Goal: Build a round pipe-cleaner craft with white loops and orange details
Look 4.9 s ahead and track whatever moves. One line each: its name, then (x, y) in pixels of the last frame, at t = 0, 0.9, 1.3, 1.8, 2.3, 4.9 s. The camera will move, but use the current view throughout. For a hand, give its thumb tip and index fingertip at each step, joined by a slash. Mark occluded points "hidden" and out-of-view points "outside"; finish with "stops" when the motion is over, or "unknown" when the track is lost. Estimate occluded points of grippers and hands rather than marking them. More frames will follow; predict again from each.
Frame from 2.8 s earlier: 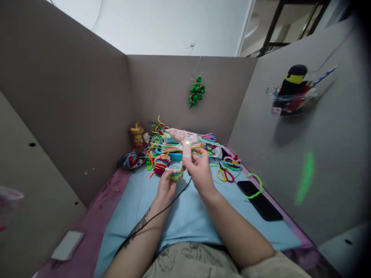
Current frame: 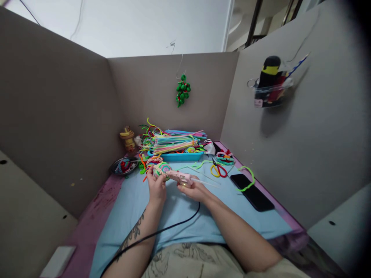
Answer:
pink hot glue gun: (181, 178) (181, 180) (181, 181) (181, 181) (182, 180) (110, 196)
left hand: (165, 174)/(153, 165) (164, 173)/(153, 164) (164, 173)/(153, 164) (164, 173)/(153, 164) (165, 173)/(151, 165) (165, 174)/(162, 169)
right hand: (179, 188)/(171, 179) (179, 190)/(170, 175) (178, 190)/(170, 175) (178, 189)/(171, 177) (179, 185)/(179, 185) unknown

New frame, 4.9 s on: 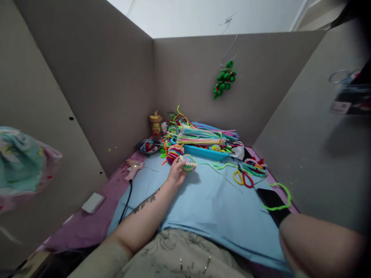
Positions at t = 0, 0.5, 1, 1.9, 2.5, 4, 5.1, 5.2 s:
round pastel pipe-cleaner craft: (188, 163) (188, 164) (188, 164) (195, 164) (196, 165) (197, 166) stops
left hand: (186, 162)/(183, 157) (185, 162)/(182, 157) (189, 163)/(183, 156) (198, 167)/(189, 156) (198, 166)/(189, 156) (199, 169)/(190, 159) (197, 168)/(193, 157) (198, 168)/(193, 157)

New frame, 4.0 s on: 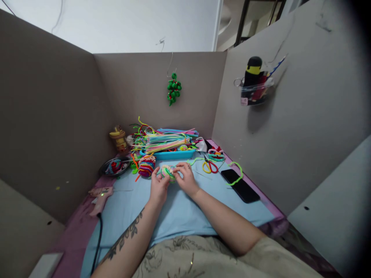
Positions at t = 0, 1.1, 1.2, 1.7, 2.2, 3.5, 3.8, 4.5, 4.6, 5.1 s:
round pastel pipe-cleaner craft: (168, 172) (168, 171) (168, 171) (169, 172) (157, 168) (158, 169) (159, 169) (161, 170) stops
short white pipe-cleaner piece: hidden hidden hidden hidden hidden hidden hidden (180, 167) (179, 167) (173, 177)
left hand: (169, 175)/(160, 168) (167, 175)/(162, 166) (167, 175)/(162, 165) (166, 175)/(161, 165) (156, 170)/(153, 162) (156, 171)/(153, 164) (157, 171)/(154, 164) (159, 172)/(156, 164) stops
right hand: (176, 173)/(173, 172) (174, 179)/(168, 179) (174, 180)/(168, 180) (176, 177)/(174, 175) (186, 172)/(184, 175) (196, 161)/(197, 162) (192, 161)/(193, 161) (180, 171)/(182, 166) (180, 168)/(181, 167) (174, 175)/(176, 175)

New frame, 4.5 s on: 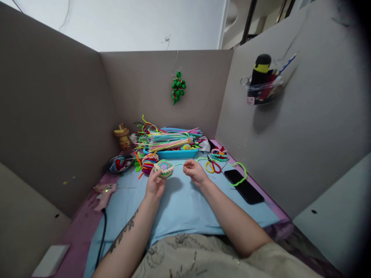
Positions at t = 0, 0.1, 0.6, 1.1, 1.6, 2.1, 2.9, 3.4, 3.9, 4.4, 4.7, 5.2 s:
round pastel pipe-cleaner craft: (164, 168) (164, 168) (165, 169) (167, 169) (169, 171) (169, 172) stops
short white pipe-cleaner piece: (183, 165) (182, 166) (176, 175) (176, 174) (173, 173) hidden hidden hidden hidden hidden hidden hidden
left hand: (162, 170)/(160, 162) (162, 169)/(160, 162) (164, 170)/(160, 163) (165, 170)/(161, 163) (170, 173)/(165, 165) (172, 174)/(166, 166) (172, 173)/(166, 166) (172, 174)/(167, 166) (174, 177)/(166, 167) (174, 175)/(166, 167) stops
right hand: (183, 169)/(186, 165) (183, 167)/(184, 166) (177, 173)/(179, 173) (178, 174)/(179, 176) (175, 176)/(173, 176) (175, 176)/(174, 177) (175, 175)/(172, 174) stops

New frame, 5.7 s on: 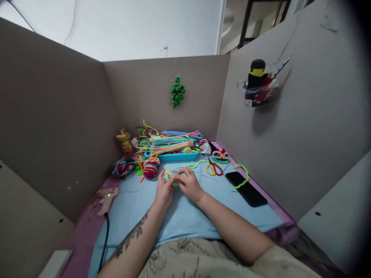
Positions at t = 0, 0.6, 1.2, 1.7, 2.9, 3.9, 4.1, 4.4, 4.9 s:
round pastel pipe-cleaner craft: (170, 178) (171, 178) (171, 178) (171, 179) (171, 179) (172, 180) (172, 179) (170, 177) (161, 174)
left hand: (174, 176)/(166, 170) (174, 178)/(166, 171) (175, 178)/(170, 173) (176, 179)/(169, 173) (175, 180)/(173, 174) (173, 180)/(172, 175) (172, 180)/(171, 174) (168, 179)/(165, 172) (159, 177)/(155, 169)
right hand: (177, 179)/(173, 179) (178, 178)/(174, 177) (179, 177)/(175, 177) (178, 178)/(175, 176) (178, 180)/(175, 178) (179, 179)/(175, 176) (178, 180)/(174, 176) (197, 166)/(196, 159) (189, 182)/(182, 180)

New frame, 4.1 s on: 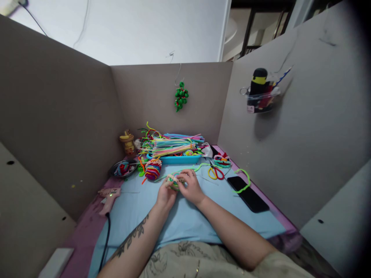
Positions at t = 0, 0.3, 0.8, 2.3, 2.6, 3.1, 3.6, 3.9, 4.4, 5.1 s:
round pastel pipe-cleaner craft: (174, 181) (172, 179) (163, 176) (172, 173) (175, 175) stops
left hand: (174, 182)/(173, 176) (170, 181)/(167, 174) (161, 178)/(157, 170) (173, 178)/(169, 170) (176, 179)/(172, 172) stops
right hand: (179, 182)/(176, 178) (199, 169)/(198, 162) (190, 185)/(183, 183) (193, 173)/(198, 173) (189, 175)/(193, 174) (189, 170)/(189, 172) (187, 173)/(188, 172) (187, 174)/(189, 170) (189, 172)/(190, 172) (189, 175)/(188, 171)

